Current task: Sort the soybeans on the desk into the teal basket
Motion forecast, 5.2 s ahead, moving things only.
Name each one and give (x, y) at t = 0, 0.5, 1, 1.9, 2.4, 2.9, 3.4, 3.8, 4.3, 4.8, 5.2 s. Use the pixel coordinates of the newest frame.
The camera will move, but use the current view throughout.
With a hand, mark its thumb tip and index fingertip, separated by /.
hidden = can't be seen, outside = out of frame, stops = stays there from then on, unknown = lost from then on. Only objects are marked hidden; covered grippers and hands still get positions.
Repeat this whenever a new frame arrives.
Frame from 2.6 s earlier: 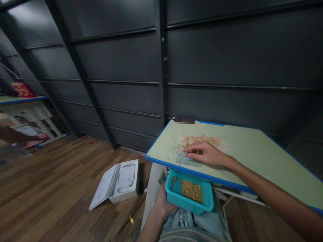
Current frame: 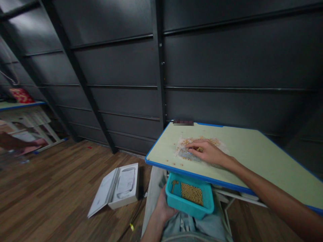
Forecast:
clear plastic protractor: (187, 154) (187, 155) (187, 156) (187, 163) (188, 155) (190, 145) (188, 147) (188, 148) (187, 149) (187, 153) (186, 155)
right hand: (190, 150)/(183, 150) (189, 151)/(183, 151) (189, 152)/(182, 151) (188, 161)/(182, 159) (189, 152)/(183, 150) (194, 143)/(188, 141) (191, 146)/(184, 145) (191, 148)/(183, 144) (191, 149)/(183, 145) (190, 152)/(182, 148) (189, 154)/(181, 150)

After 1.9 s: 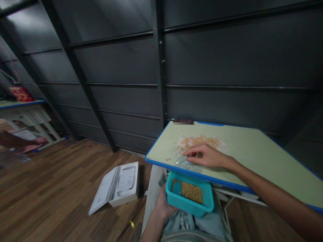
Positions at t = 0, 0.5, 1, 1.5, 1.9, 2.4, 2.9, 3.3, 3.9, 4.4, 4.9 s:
clear plastic protractor: (187, 162) (188, 154) (190, 144) (188, 146) (188, 147) (187, 148) (187, 152) (186, 154) (185, 157) (185, 159) (184, 160)
right hand: (188, 160)/(182, 158) (189, 151)/(183, 149) (194, 142)/(188, 140) (191, 145)/(184, 144) (191, 147)/(184, 143) (191, 147)/(183, 144) (190, 150)/(182, 147) (189, 152)/(181, 148) (189, 156)/(179, 152) (189, 158)/(180, 154) (188, 159)/(179, 155)

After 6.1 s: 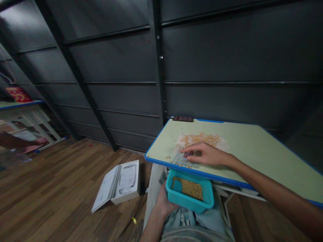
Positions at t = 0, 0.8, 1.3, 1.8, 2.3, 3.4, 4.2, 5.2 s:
clear plastic protractor: (183, 159) (183, 156) (182, 158) (181, 159) (181, 160) (186, 144) (205, 128) (210, 129)
left hand: (178, 177)/(188, 172) (177, 177)/(188, 173) (176, 177)/(186, 174) (174, 176)/(184, 173) (174, 177)/(184, 174) (174, 177)/(185, 175) (175, 177)/(184, 176) (175, 178)/(182, 177)
right hand: (187, 159)/(178, 153) (187, 156)/(178, 150) (185, 158)/(176, 151) (184, 158)/(175, 151) (184, 159)/(175, 152) (191, 145)/(182, 142) (208, 128)/(204, 123) (215, 128)/(211, 124)

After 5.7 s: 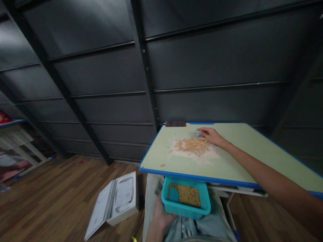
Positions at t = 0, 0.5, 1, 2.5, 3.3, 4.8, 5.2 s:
clear plastic protractor: (197, 134) (193, 136) (191, 137) (184, 148) (180, 150) (180, 155) (180, 157)
right hand: (200, 133)/(196, 131) (199, 134)/(194, 132) (195, 136)/(190, 134) (187, 145)/(178, 144) (185, 150)/(177, 148) (185, 153)/(176, 150) (185, 154)/(176, 151)

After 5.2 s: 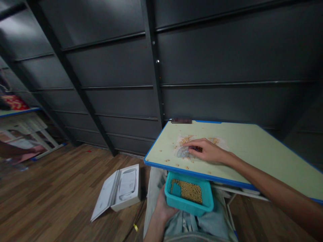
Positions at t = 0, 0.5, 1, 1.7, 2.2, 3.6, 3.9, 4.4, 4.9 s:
clear plastic protractor: (185, 153) (185, 155) (184, 159) (183, 162) (183, 162) (183, 150) (183, 154) (183, 155) (182, 156)
right hand: (190, 151)/(181, 147) (190, 153)/(182, 149) (189, 157)/(181, 153) (188, 162)/(182, 157) (188, 162)/(180, 156) (188, 151)/(182, 146) (188, 153)/(181, 149) (187, 155)/(180, 149) (189, 156)/(179, 150)

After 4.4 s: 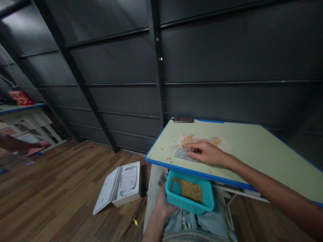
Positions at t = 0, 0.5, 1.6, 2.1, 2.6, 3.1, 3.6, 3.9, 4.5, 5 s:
teal plastic basket: (189, 191) (190, 191) (186, 187) (186, 187) (184, 188) (191, 190) (192, 192) (185, 189) (175, 183) (177, 183)
clear plastic protractor: (184, 154) (183, 155) (181, 154) (180, 153) (179, 154) (178, 154) (178, 155) (178, 154) (176, 156) (177, 159)
left hand: (175, 179)/(185, 177) (176, 179)/(185, 176) (173, 179)/(180, 177) (174, 179)/(179, 177) (171, 182)/(176, 178) (174, 179)/(180, 177) (174, 179)/(180, 179) (171, 179)/(178, 176) (163, 181)/(167, 175) (164, 179)/(169, 174)
right hand: (188, 153)/(181, 148) (190, 155)/(181, 148) (189, 154)/(180, 148) (188, 154)/(180, 148) (187, 154)/(180, 148) (187, 154)/(179, 149) (187, 154)/(179, 149) (187, 154)/(180, 148) (185, 156)/(177, 151) (186, 160)/(178, 153)

